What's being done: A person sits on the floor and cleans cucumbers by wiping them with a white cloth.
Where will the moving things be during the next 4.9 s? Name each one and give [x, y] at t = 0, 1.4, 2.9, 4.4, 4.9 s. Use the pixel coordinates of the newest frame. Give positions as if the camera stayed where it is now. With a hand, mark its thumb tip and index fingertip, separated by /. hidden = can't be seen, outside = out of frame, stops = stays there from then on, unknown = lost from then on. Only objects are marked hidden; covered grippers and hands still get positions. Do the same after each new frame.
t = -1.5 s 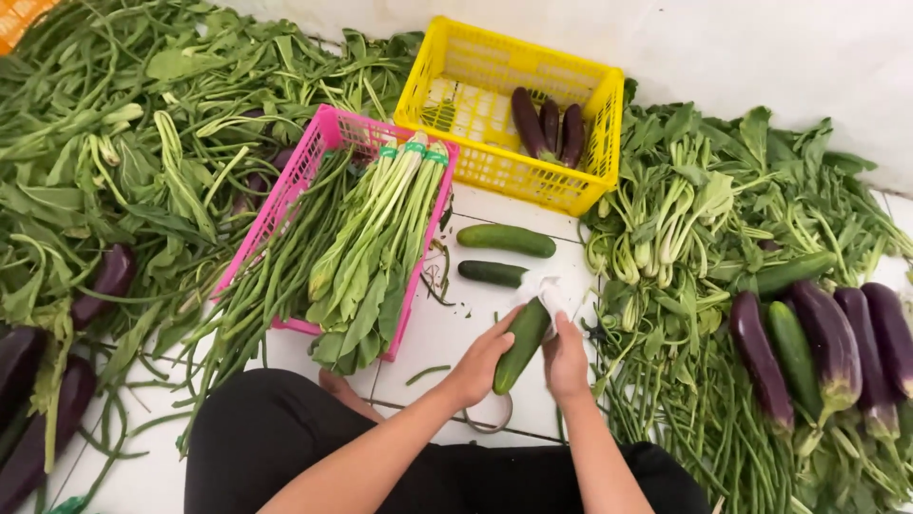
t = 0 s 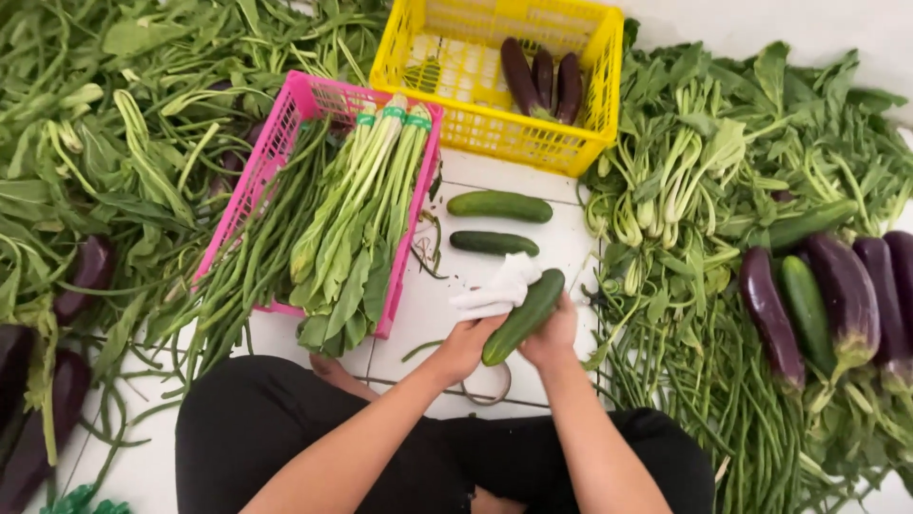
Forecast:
thick green cucumber: [524, 316] [503, 323] [498, 307] [490, 316] [489, 301]
white cloth: [499, 287] [513, 275] [535, 296] [500, 264] [489, 260]
left hand: [506, 311]/[510, 328] [502, 310]/[504, 285] [480, 300]/[494, 267] [479, 294]/[491, 268] [476, 280]/[486, 254]
right hand: [560, 279]/[533, 275] [519, 292]/[508, 265] [526, 310]/[510, 328] [493, 304]/[492, 269] [493, 311]/[496, 271]

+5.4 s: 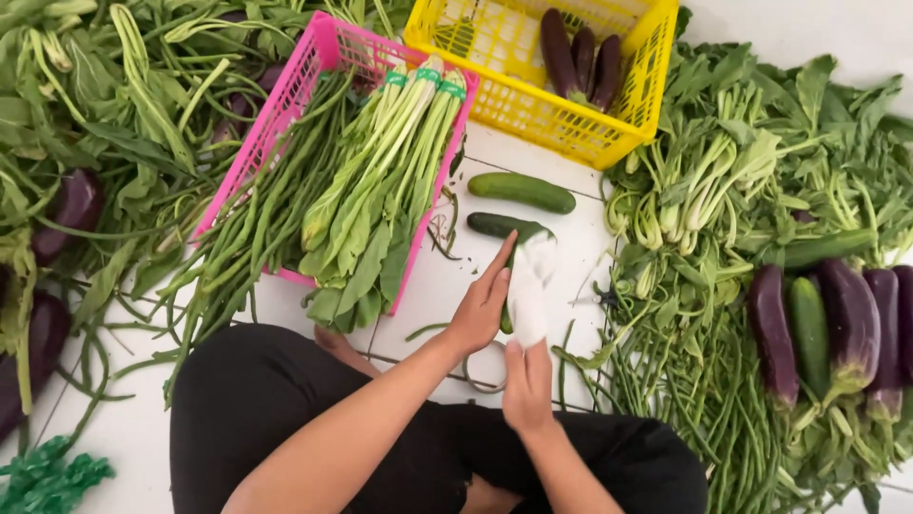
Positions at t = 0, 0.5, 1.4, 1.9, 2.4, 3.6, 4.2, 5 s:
thick green cucumber: [515, 283] [528, 287] [552, 311] [529, 302] [499, 298] [528, 284] [537, 271] [529, 279]
white cloth: [532, 290] [559, 293] [578, 246] [567, 249] [528, 265] [495, 268] [554, 288] [565, 258]
left hand: [502, 271]/[516, 232] [512, 276]/[525, 240] [534, 297]/[528, 246] [513, 280]/[532, 257] [503, 281]/[508, 252] [536, 287]/[525, 239] [539, 295]/[549, 242] [535, 300]/[521, 262]
right hand: [512, 344]/[515, 305] [541, 320]/[525, 301] [640, 267]/[591, 230] [559, 259]/[570, 271] [510, 311]/[514, 269] [561, 284]/[523, 270] [573, 273]/[540, 260] [559, 276]/[559, 242]

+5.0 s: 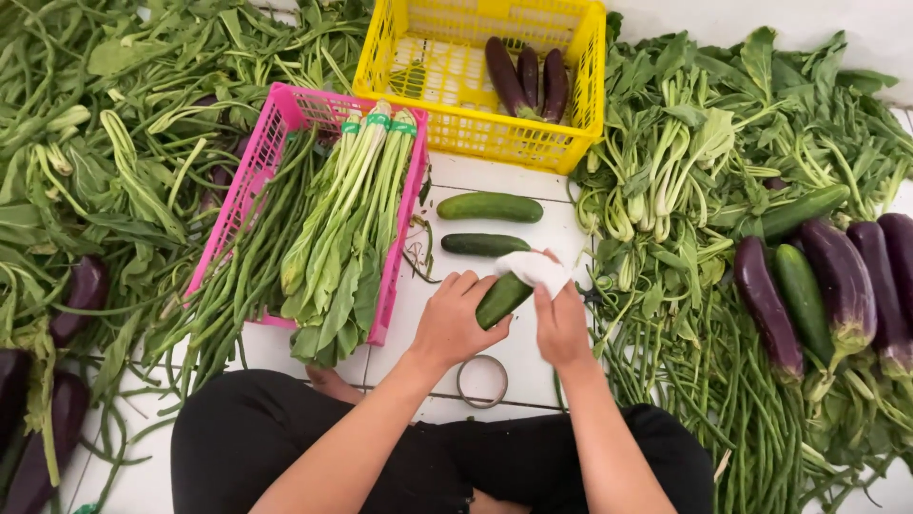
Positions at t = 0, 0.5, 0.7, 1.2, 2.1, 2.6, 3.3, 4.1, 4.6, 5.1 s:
thick green cucumber: [506, 294] [520, 299] [505, 282] [504, 291] [489, 314] [500, 313] [481, 276] stops
white cloth: [536, 270] [556, 304] [527, 306] [536, 279] [500, 285] [514, 263] [507, 292] [543, 305] [545, 355] [536, 362]
left hand: [514, 313]/[497, 280] [522, 319]/[510, 283] [512, 304]/[494, 270] [504, 301]/[492, 285] [485, 290]/[505, 312] [492, 292]/[512, 294] [471, 279]/[486, 270] [457, 263]/[475, 251] [457, 266]/[472, 249] [472, 273]/[475, 254]
right hand: [532, 287]/[530, 256] [577, 274]/[554, 264] [537, 291]/[507, 286] [547, 293]/[524, 276] [507, 314]/[490, 278] [528, 282]/[519, 246] [496, 333]/[489, 351] [594, 287]/[570, 273] [566, 330]/[587, 321] [540, 294]/[541, 271]

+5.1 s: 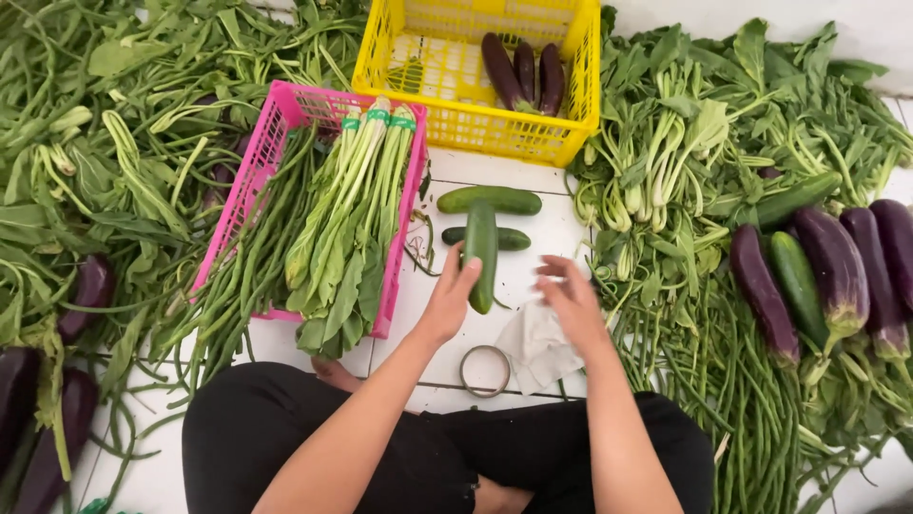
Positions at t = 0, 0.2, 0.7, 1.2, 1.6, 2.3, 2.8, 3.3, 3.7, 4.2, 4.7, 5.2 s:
thick green cucumber: [481, 257] [499, 277] [527, 279] [525, 242] [498, 61] [474, 72] [480, 80] stops
white cloth: [539, 347] [539, 347] [539, 347] [539, 347] [539, 347] [539, 347] [539, 347] [539, 347] [539, 347] [560, 343] [557, 332] [545, 326]
left hand: [474, 260]/[476, 242] [511, 291]/[489, 265] [500, 292]/[504, 286] [491, 311]/[501, 303] [491, 313]/[502, 308] [495, 318]/[504, 310] [489, 317]/[499, 313] [489, 313]/[498, 307] [504, 307]/[509, 310] [494, 309]/[502, 305] [477, 313]/[484, 310] [473, 316]/[480, 314]
right hand: [542, 279]/[542, 256] [510, 285]/[511, 264] [535, 273]/[526, 267] [527, 232]/[535, 230] [490, 90]/[515, 47] [477, 97]/[462, 77] [490, 116]/[470, 96] [491, 74]/[486, 51] [547, 49]/[530, 30] [603, 306]/[609, 295] [594, 295]/[594, 298] [557, 309]/[562, 290]

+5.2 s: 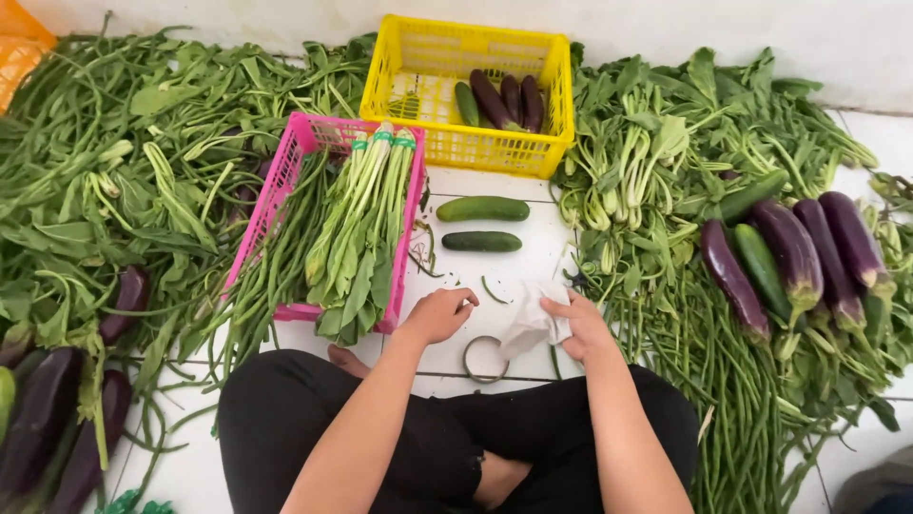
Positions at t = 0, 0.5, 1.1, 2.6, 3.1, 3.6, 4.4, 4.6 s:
slim dark green cucumber: [481, 241] [488, 241] [485, 249] [484, 283] [479, 286] [469, 280] [480, 286] [487, 293]
white cloth: [534, 318] [534, 330] [532, 329] [500, 272] [489, 302] [491, 310] [493, 324] [510, 264]
left hand: [467, 307]/[474, 307] [487, 257]/[494, 239] [480, 259]/[496, 233] [481, 276]/[470, 258] [469, 274]/[466, 258] [459, 269]/[454, 256] [464, 280]/[474, 264] [482, 279]/[486, 264]
right hand: [543, 302]/[547, 288] [530, 311]/[548, 297] [533, 302]/[549, 295] [494, 290]/[493, 285] [479, 321]/[479, 298] [481, 341]/[480, 316] [477, 361]/[480, 318] [495, 300]/[496, 270]

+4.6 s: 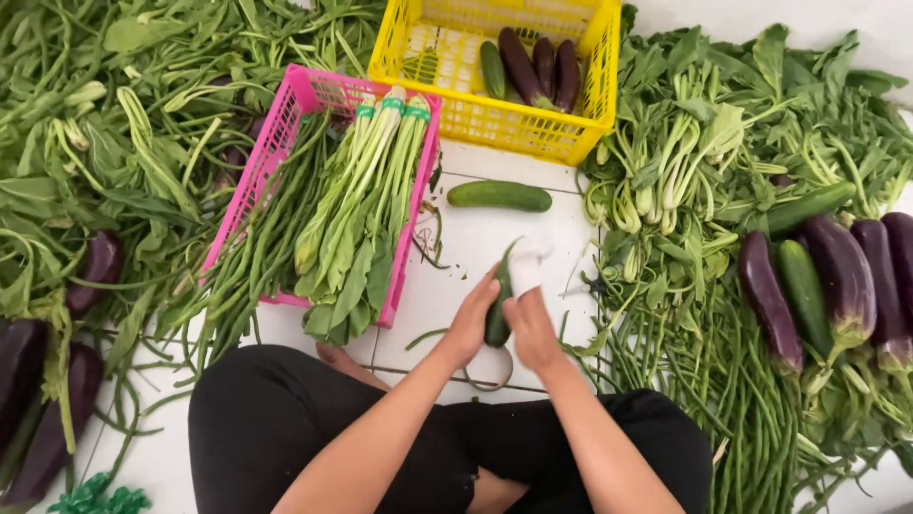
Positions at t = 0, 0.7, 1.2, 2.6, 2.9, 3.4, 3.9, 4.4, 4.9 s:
slim dark green cucumber: [501, 294] [529, 311] [533, 313] [486, 264] [506, 309] [511, 309] [487, 312] [526, 310] [517, 301]
white cloth: [529, 263] [549, 270] [541, 277] [493, 295] [521, 276] [524, 255] [495, 260] [527, 278] [501, 281]
left hand: [497, 282]/[503, 262] [526, 297]/[535, 285] [519, 302]/[528, 303] [466, 265]/[484, 268] [509, 282]/[511, 275] [515, 285]/[512, 281] [508, 281]/[505, 276] [522, 294]/[519, 290] [501, 287]/[512, 301]
right hand: [509, 302]/[513, 268] [574, 266]/[560, 257] [604, 263]/[563, 248] [485, 356]/[472, 316] [517, 304]/[503, 267] [526, 292]/[509, 259] [495, 317]/[479, 282] [568, 261]/[544, 271] [572, 258]/[531, 263]

